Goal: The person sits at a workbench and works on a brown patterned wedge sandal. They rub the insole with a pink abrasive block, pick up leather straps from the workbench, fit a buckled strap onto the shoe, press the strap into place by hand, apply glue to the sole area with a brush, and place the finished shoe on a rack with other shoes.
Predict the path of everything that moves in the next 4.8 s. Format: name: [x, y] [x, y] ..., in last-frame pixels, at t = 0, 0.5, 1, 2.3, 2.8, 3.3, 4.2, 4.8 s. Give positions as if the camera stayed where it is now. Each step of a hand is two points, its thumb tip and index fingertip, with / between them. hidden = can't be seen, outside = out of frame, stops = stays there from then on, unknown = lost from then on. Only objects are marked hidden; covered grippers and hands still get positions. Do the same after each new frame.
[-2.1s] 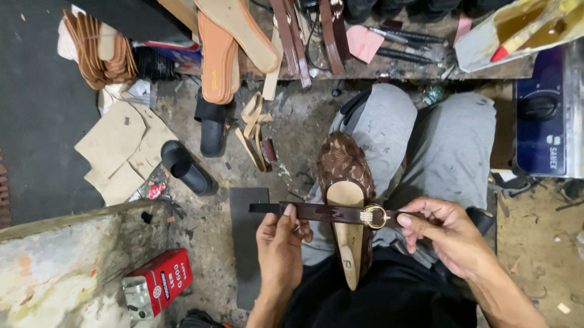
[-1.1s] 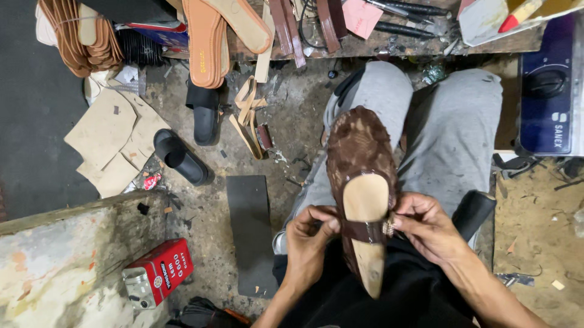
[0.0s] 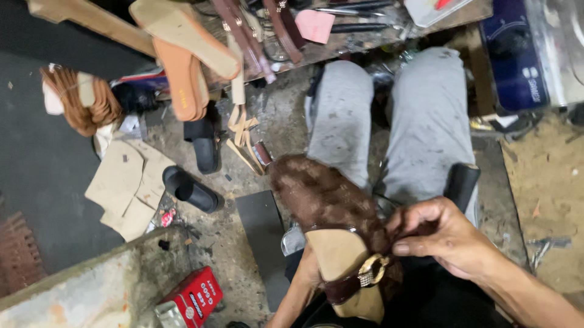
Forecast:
brown patterned shoe on a last: [336, 232] [332, 242] [344, 237] [399, 100] [381, 115] [376, 116] [382, 108] [373, 111]
brown strap with gold buckle: [356, 281] [337, 282] [346, 278] hidden hidden hidden hidden hidden
left hand: [342, 232]/[349, 224] [341, 236]/[352, 237] [368, 216]/[384, 227] [372, 127]/[362, 73] [374, 136]/[355, 79] [377, 137]/[354, 77] [373, 131]/[356, 75] [375, 133]/[359, 67]
right hand: [399, 247]/[409, 241] [389, 242]/[386, 239] [397, 237]/[393, 232] [387, 128]/[386, 113] [384, 101]/[381, 93] [388, 97]/[381, 91] [398, 123]/[378, 100] [384, 115]/[385, 106]

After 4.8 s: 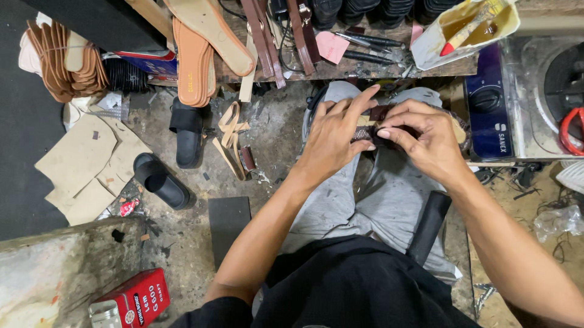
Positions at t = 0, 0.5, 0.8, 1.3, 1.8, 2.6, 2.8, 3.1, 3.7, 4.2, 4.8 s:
brown patterned shoe on a last: [379, 128] [380, 127] [386, 127] [401, 125] [398, 136] [394, 134] [396, 135] [395, 135] [393, 123] [373, 130] [371, 138]
brown strap with gold buckle: hidden hidden hidden [371, 126] [371, 140] hidden hidden hidden [399, 160] [377, 160] [387, 148]
black-handled hammer: [427, 229] [427, 229] [427, 229] [427, 236] [467, 196] [410, 172] [412, 172] [424, 248] [483, 252] stops
left hand: [373, 150]/[374, 86] [378, 146]/[369, 94] [372, 148]/[371, 102] [362, 146]/[369, 97] [347, 111]/[347, 106] [342, 111]/[344, 115] [348, 109]/[347, 113] [383, 162]/[409, 109] [345, 103]/[409, 105] [329, 101]/[403, 115] [341, 119]/[370, 103]
right hand: [383, 136]/[386, 128] [377, 134]/[381, 115] [372, 126]/[392, 80] [427, 205]/[420, 191] [448, 216]/[457, 199] [396, 195]/[400, 186] [399, 192]/[409, 179] [432, 248]/[434, 230] [388, 201]/[447, 160] [366, 203]/[435, 162] [420, 169]/[378, 159]

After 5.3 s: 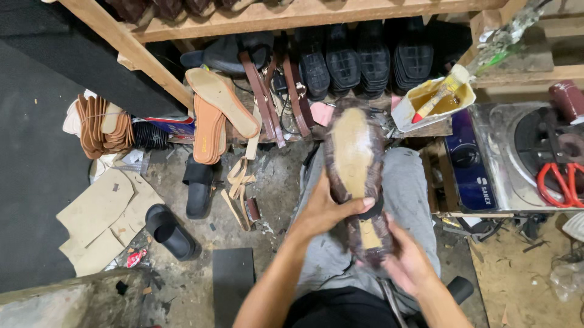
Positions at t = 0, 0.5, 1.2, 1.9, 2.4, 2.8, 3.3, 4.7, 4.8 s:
brown patterned shoe on a last: [358, 182] [372, 202] [367, 200] [366, 197] [366, 197] [380, 186] [374, 167] stops
brown strap with gold buckle: [372, 208] [358, 193] [357, 193] [355, 192] [353, 192] [365, 180] hidden hidden hidden
black-handled hammer: [454, 293] [454, 293] [454, 293] [454, 293] [454, 293] [454, 293] [454, 293] [399, 196] [390, 192]
beige strip: [253, 137] [253, 137] [256, 132] [327, 166] [404, 154] [404, 132] [379, 165] stops
beige strip: hidden hidden hidden [330, 157] [333, 64] [342, 57] stops
left hand: [373, 205]/[352, 155] [293, 131]/[289, 128] [263, 149]/[268, 147] [334, 217]/[337, 202] [322, 113]/[313, 100] [330, 171]/[325, 147] [318, 161]/[323, 146] [336, 154]/[328, 144] [334, 154]/[327, 143]
right hand: [394, 220]/[371, 218] [464, 231]/[460, 229] [413, 223]/[411, 213] [342, 226]/[339, 195] [439, 196]/[433, 184] [433, 167]/[438, 156] [430, 172]/[430, 165] [382, 219]/[384, 205] [382, 209]/[392, 200]

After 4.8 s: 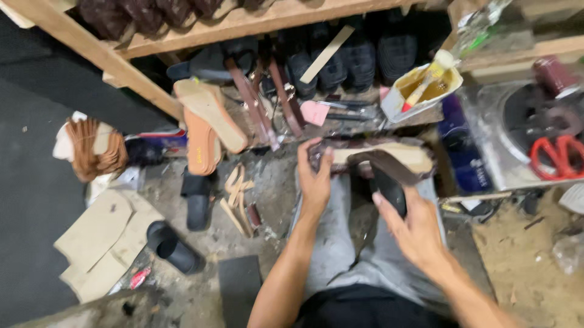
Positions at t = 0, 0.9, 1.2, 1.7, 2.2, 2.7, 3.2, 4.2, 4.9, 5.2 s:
brown patterned shoe on a last: [372, 159] [375, 159] [373, 161] [375, 161] [374, 162] [376, 165] [371, 165] [321, 179] [331, 206] [335, 205]
black-handled hammer: [388, 182] [446, 246] [436, 212] [442, 188] [565, 253] [571, 252] [388, 219] [445, 275] stops
beige strip: [374, 156] [375, 158] [370, 161] [369, 162] [369, 162] [372, 164] [369, 165] [323, 177] [337, 205] [340, 204]
red-tipped glue brush: [424, 85] [424, 85] [424, 85] [424, 85] [424, 85] [424, 85] [424, 85] [425, 84] [495, 51] [511, 47]
left hand: [329, 151]/[320, 141] [309, 153]/[320, 144] [307, 156]/[318, 146] [304, 155]/[315, 145] [303, 156]/[314, 146] [305, 152]/[317, 145] [305, 157]/[317, 146] [286, 179]/[330, 161] [299, 195]/[340, 190] [303, 193]/[344, 190]
right hand: [382, 200]/[391, 191] [386, 215]/[390, 195] [397, 203]/[395, 204] [417, 203]/[422, 202] [487, 224]/[474, 222] [508, 247]/[493, 236] [384, 236]/[389, 220] [441, 103]/[429, 85] [477, 43]/[483, 28] [501, 36]/[499, 30]

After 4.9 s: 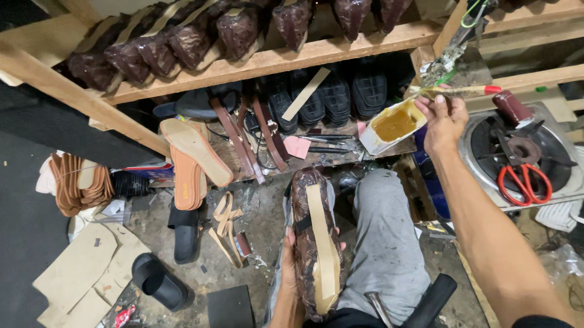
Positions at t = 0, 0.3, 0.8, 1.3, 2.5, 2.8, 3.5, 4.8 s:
brown patterned shoe on a last: [315, 241] [318, 240] [315, 239] [311, 243] [336, 242] [336, 243] [333, 245] [290, 213]
brown strap with gold buckle: [303, 224] [306, 223] [303, 217] [300, 220] [329, 215] [328, 216] [328, 221] hidden
beige strip: [321, 239] [325, 238] [322, 234] [319, 237] [352, 240] [352, 242] [349, 244] [289, 207]
red-tipped glue brush: [456, 91] [469, 88] [426, 102] [396, 115] [410, 224] [402, 243] [391, 188] [396, 118]
left hand: [284, 231]/[324, 223] [288, 229]/[328, 223] [286, 227]/[321, 218] [284, 229]/[317, 224] [304, 224]/[335, 214] [304, 225]/[338, 217] [305, 231]/[320, 211] [280, 246]/[262, 219]
right hand: [439, 85]/[443, 72] [459, 80]/[457, 74] [414, 114]/[420, 107] [397, 127]/[402, 115] [379, 217]/[379, 203] [372, 232]/[369, 210] [375, 217]/[375, 204] [397, 127]/[400, 115]

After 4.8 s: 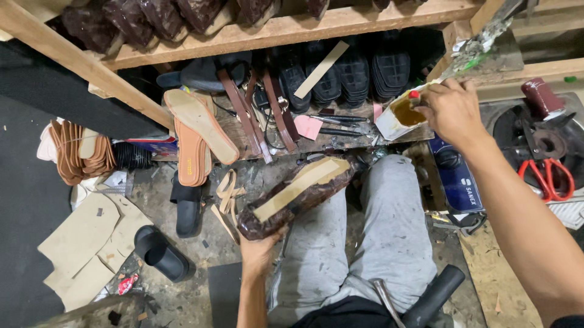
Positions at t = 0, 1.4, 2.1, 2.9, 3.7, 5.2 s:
brown patterned shoe on a last: [297, 196] [367, 190] [362, 193] [364, 198] [351, 200] [332, 167]
beige strip: [296, 190] [379, 188] [374, 190] [376, 196] [360, 196] [330, 162]
red-tipped glue brush: [416, 102] [457, 234] [444, 189] [445, 176] [455, 127] [425, 110]
left hand: [285, 228]/[268, 200] [360, 240]/[336, 211] [351, 241]/[331, 214] [353, 250]/[329, 219] [351, 250]/[319, 214] [327, 218]/[295, 188]
right hand: [416, 112]/[421, 99] [412, 216]/[419, 199] [406, 215]/[406, 195] [413, 191]/[418, 172] [414, 146]/[420, 135] [430, 122]/[441, 106]

